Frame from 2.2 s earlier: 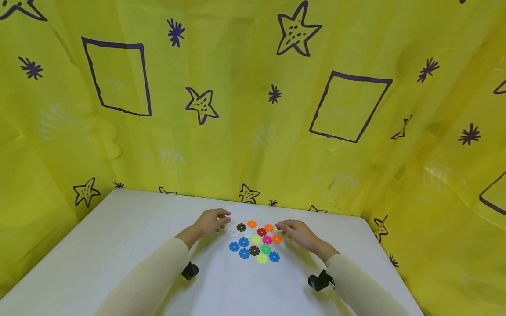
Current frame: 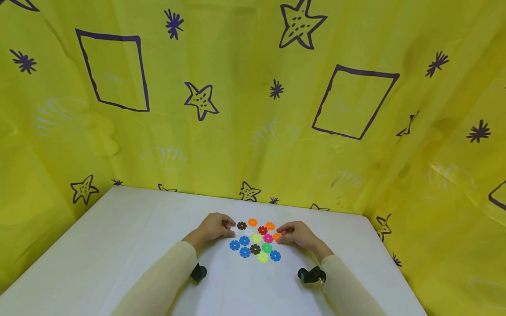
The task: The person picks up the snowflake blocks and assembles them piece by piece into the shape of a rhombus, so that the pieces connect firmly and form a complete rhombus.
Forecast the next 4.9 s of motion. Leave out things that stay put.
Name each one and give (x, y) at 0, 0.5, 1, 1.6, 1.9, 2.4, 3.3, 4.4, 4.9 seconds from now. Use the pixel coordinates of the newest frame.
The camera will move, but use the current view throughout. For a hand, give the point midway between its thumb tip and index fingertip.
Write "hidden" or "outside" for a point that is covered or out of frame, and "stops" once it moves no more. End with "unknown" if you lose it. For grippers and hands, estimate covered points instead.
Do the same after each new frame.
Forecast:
white snowflake block: (235, 230) (234, 230) (232, 230) (230, 231) (227, 231) (226, 239) (226, 252) (239, 264) (239, 265)
orange snowflake block: (277, 237) (278, 237) (281, 236) (284, 236) (285, 238) (286, 242) (283, 253) (275, 262) (268, 267)
left hand: (239, 231) (238, 232) (236, 232) (233, 231) (229, 232) (228, 238) (229, 251) (242, 264) (242, 264)
right hand: (281, 238) (281, 238) (285, 236) (288, 238) (288, 239) (289, 243) (285, 253) (277, 264) (271, 269)

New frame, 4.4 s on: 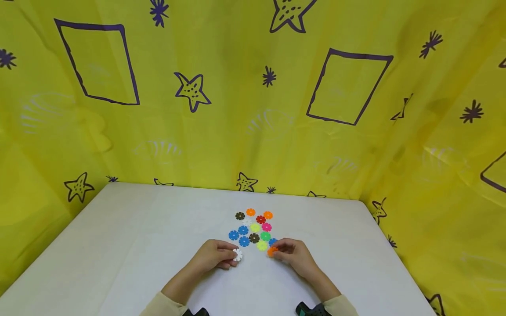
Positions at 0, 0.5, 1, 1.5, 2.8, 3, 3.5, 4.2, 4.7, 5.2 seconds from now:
orange snowflake block: (273, 251) (266, 256) (265, 257) (261, 257) (253, 257) (252, 257) stops
right hand: (275, 253) (269, 258) (268, 259) (264, 258) (256, 257) stops

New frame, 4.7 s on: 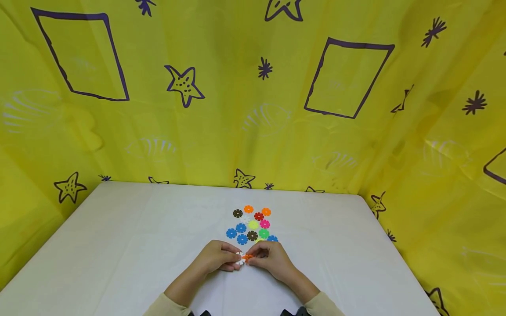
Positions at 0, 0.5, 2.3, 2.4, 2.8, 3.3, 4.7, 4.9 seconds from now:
right hand: (250, 259) (251, 259) (281, 234) (280, 236) (277, 241) stops

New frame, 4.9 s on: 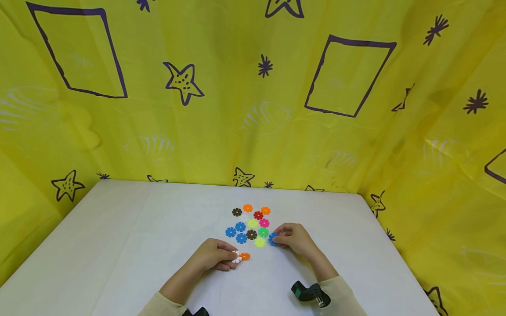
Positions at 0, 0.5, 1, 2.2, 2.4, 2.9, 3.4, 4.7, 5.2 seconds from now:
blue snowflake block: (274, 239) (271, 243) (269, 247) (260, 257) (259, 258) (257, 257) (256, 257) (254, 258) (251, 259)
right hand: (277, 238) (275, 241) (272, 244) (263, 254) (262, 256) (260, 254) (259, 254) (256, 255) (254, 256)

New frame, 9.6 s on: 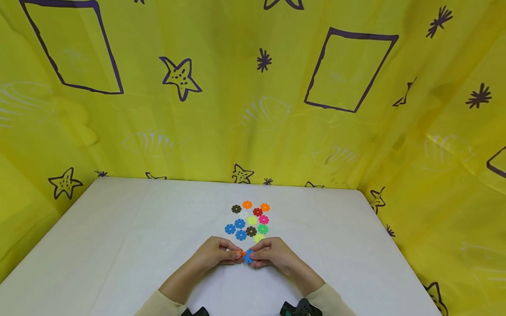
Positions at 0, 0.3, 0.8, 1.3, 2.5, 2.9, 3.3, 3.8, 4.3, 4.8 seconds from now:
right hand: (252, 255) (252, 254) (252, 254) (250, 254) (248, 257) (248, 257) (252, 253) (251, 257) (267, 238) (269, 236)

